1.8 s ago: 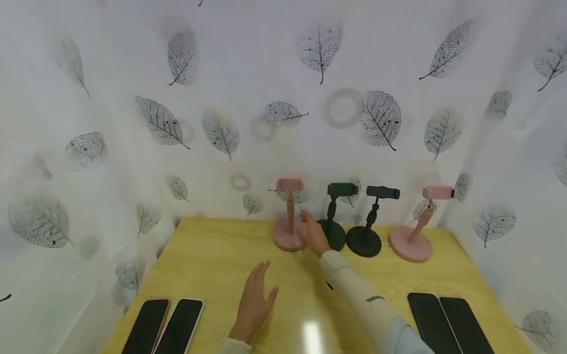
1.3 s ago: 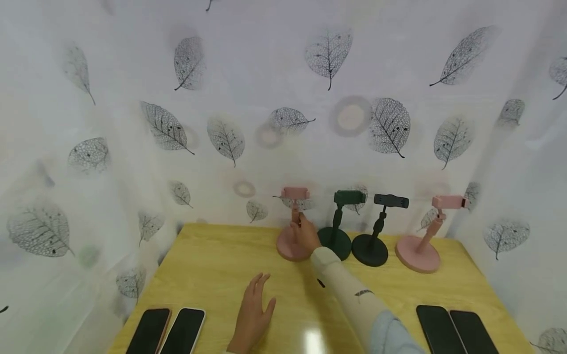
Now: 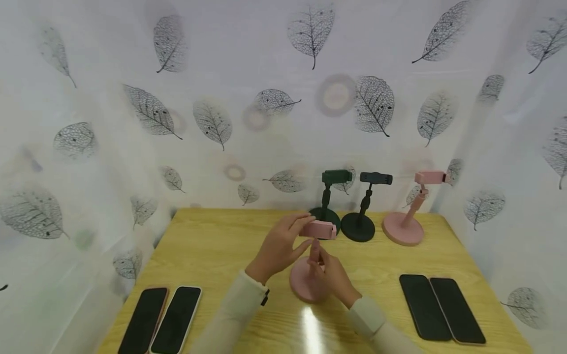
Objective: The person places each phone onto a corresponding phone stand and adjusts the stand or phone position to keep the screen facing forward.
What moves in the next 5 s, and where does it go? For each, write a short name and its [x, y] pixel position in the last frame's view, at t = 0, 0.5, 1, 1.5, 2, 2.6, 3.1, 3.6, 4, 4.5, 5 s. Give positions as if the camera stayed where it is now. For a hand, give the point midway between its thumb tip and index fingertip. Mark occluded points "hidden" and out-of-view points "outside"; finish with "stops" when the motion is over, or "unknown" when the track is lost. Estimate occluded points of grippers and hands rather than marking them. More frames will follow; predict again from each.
pink phone stand: [314, 261] [317, 268] [317, 274] stops
phone in white case: [176, 320] [176, 320] [176, 320] [176, 320] [176, 320] [176, 320] [179, 320] [182, 318] [186, 317] [192, 314] [202, 299]
left hand: [312, 231] [328, 235] [328, 239] [296, 239] [206, 306] [194, 307] [197, 309] [184, 322] [187, 321] [192, 314] [201, 289]
right hand: [309, 258] [311, 267] [310, 271] stops

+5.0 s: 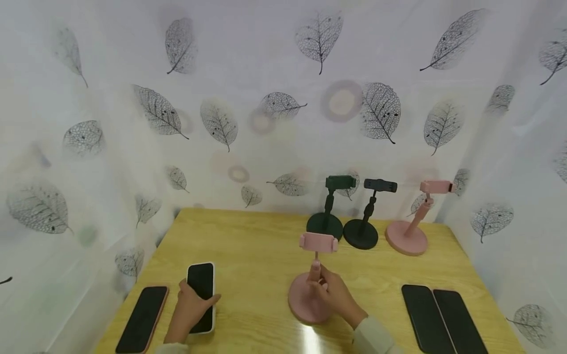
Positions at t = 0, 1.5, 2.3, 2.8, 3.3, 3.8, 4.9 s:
pink phone stand: [314, 276] hidden [300, 299] [301, 299] [304, 297] [303, 295] [296, 295]
phone in white case: [201, 298] [303, 241] [302, 239] [301, 241] [303, 242] [301, 242] [293, 241]
left hand: [201, 288] [304, 228] [303, 228] [303, 229] [305, 235] [304, 233] [297, 232]

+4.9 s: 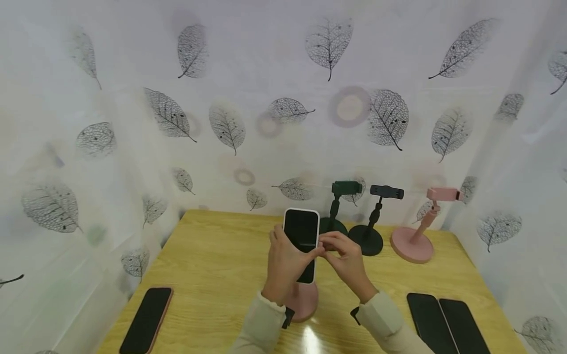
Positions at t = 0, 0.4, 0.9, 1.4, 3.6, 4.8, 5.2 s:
pink phone stand: [302, 300] [302, 298] [303, 301] [302, 299] [293, 272] [286, 227] [286, 227]
phone in white case: [300, 246] [301, 244] [300, 248] [299, 248] [297, 231] [287, 191] [287, 191]
phone in pink case: [147, 321] [147, 321] [147, 321] [147, 321] hidden [222, 314] [222, 314]
right hand: [317, 246] [318, 246] [316, 247] [316, 249] [293, 266] [339, 208] [333, 208]

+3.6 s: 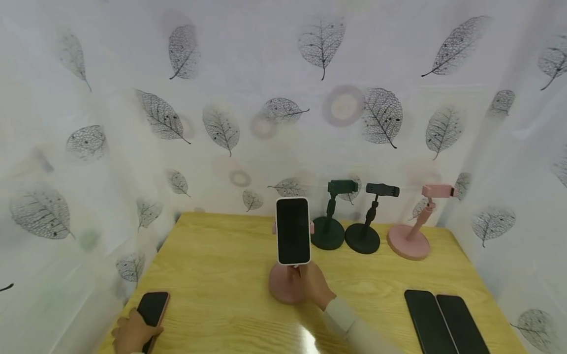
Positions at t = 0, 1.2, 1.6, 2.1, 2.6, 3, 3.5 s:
pink phone stand: [291, 272] [283, 227] stops
dark green phone stand: [330, 213] [330, 213] [329, 215] [328, 247] [321, 269] stops
phone in white case: [293, 231] [283, 192] stops
right hand: [290, 267] [336, 208] [329, 208] [325, 240] [317, 259] [322, 242] [319, 243]

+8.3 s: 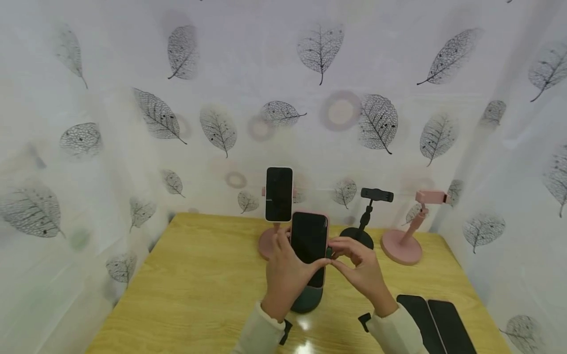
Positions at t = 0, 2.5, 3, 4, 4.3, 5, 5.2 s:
dark green phone stand: [307, 298] [315, 249] [316, 234] stops
black phone stand: [364, 221] [364, 221] [364, 221] [364, 221] [368, 221] [366, 257] [356, 271]
phone in pink case: [308, 250] [331, 211] [328, 197] stops
left hand: [309, 245] [281, 297] [285, 296] [357, 230] [370, 217] [368, 249] [360, 265]
right hand: [329, 254] [319, 228] [316, 222] [397, 310] [408, 323] stops

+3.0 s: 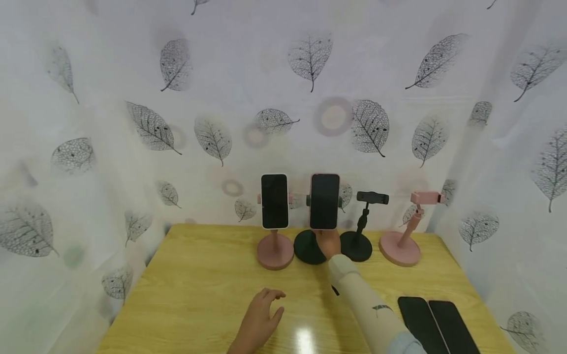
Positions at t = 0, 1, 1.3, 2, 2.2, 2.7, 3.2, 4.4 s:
black phone stand: [361, 226] [361, 226] [363, 224] [362, 260] [352, 275] [323, 291] [320, 291] [317, 290]
left hand: [285, 303] [355, 233] [366, 220] [366, 252] [358, 268] [328, 284] [325, 285] [321, 282]
right hand: [314, 227] [397, 312] [409, 325] [411, 327] [411, 324] [398, 314] [401, 310] unknown

